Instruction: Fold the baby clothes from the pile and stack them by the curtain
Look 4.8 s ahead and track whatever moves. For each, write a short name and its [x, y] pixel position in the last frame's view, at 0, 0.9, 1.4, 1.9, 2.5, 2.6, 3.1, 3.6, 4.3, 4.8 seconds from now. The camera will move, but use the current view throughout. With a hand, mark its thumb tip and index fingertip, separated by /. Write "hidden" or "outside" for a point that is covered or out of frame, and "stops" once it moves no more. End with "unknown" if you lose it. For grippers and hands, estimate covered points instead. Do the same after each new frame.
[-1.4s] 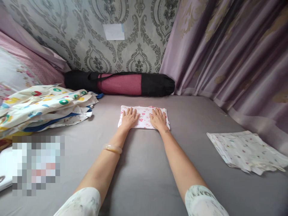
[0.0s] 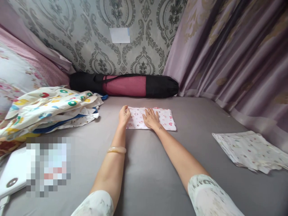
right hand: [144, 115]/[146, 110] [134, 113]/[137, 108] [131, 114]/[134, 110] [124, 115]/[125, 110] [135, 117]/[137, 111] [135, 116]/[136, 111] [147, 115]/[149, 109] [151, 114]/[153, 109] [161, 113]/[164, 108] [163, 112]/[165, 110]

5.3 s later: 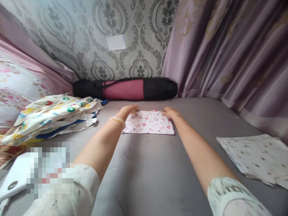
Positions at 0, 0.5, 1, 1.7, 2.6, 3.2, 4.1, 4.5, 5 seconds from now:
pink and white printed baby garment: [149, 122] [148, 122] [147, 121] [145, 142] [143, 145] stops
left hand: [138, 111]/[138, 109] [136, 114]/[136, 111] [134, 112]/[131, 109] [117, 138]/[125, 137] [135, 137]/[139, 130] [145, 139]/[144, 132] [142, 130]/[141, 124] [142, 131]/[140, 126] [130, 130]/[129, 125]
right hand: [163, 114]/[163, 112] [163, 115]/[164, 113] [166, 109]/[166, 108] [175, 139]/[169, 136] [156, 136]/[152, 128] [148, 139]/[148, 130] [151, 131]/[152, 123] [152, 131]/[153, 125] [161, 129]/[164, 123]

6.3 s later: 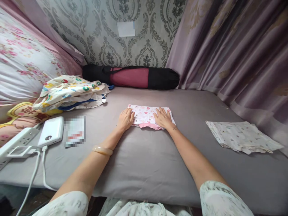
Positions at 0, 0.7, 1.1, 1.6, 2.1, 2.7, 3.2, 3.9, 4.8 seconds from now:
left hand: [133, 113]/[133, 110] [127, 114]/[130, 108] [124, 115]/[127, 108] [122, 114]/[125, 107] [122, 114]/[124, 107] [120, 107]/[122, 106] [124, 109]/[123, 108] [129, 113]/[125, 111] [130, 113]/[127, 114]
right hand: [154, 114]/[156, 110] [143, 113]/[146, 109] [142, 112]/[145, 108] [135, 112]/[138, 108] [128, 112]/[130, 108] [123, 113]/[126, 108] [138, 107]/[138, 102] [166, 111]/[165, 109] [167, 117]/[168, 116]

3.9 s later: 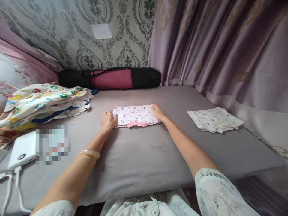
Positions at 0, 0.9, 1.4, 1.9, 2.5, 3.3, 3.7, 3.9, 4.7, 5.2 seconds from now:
pink and white printed baby garment: [135, 115] [135, 116] [134, 116] [146, 110] [212, 109] [221, 116] [217, 117] stops
left hand: [116, 115]/[112, 113] [117, 114]/[114, 115] [121, 113]/[114, 115] [128, 104]/[126, 103] [191, 111]/[188, 109] [201, 117]/[197, 115] [198, 119]/[188, 110] [200, 118]/[195, 114] [201, 122]/[196, 117] [194, 123]/[190, 117]
right hand: [152, 107]/[151, 105] [153, 113]/[154, 112] [153, 108]/[157, 109] [164, 107]/[171, 107] [230, 103]/[228, 104] unknown

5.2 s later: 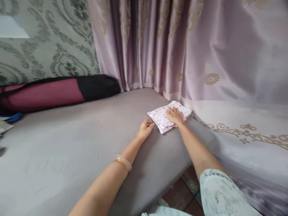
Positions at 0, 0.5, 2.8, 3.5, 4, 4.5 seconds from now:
cream baby shirt with colorful letters: outside outside outside [28, 108] [45, 111] [32, 118]
left hand: [154, 124]/[151, 119] [110, 134]/[111, 135] outside [25, 93]/[23, 77] [51, 102]/[57, 84] [12, 94]/[11, 93]
right hand: [168, 111]/[169, 108] [146, 110]/[145, 114] [87, 133]/[90, 135] [87, 130]/[86, 132] [75, 123]/[74, 120] [98, 110]/[97, 110]

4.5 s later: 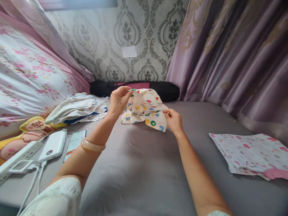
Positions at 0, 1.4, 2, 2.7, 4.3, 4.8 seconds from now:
cream baby shirt with colorful letters: [144, 109] [157, 131] [149, 127] [151, 111] [149, 101] [156, 92]
left hand: [134, 91]/[132, 90] [144, 119]/[144, 120] [127, 112]/[129, 110] [114, 80]/[115, 80] unknown
right hand: [165, 113]/[163, 113] [167, 128]/[167, 133] [164, 118]/[163, 118] [177, 86]/[176, 85] [187, 59]/[185, 65] [201, 52]/[194, 54]

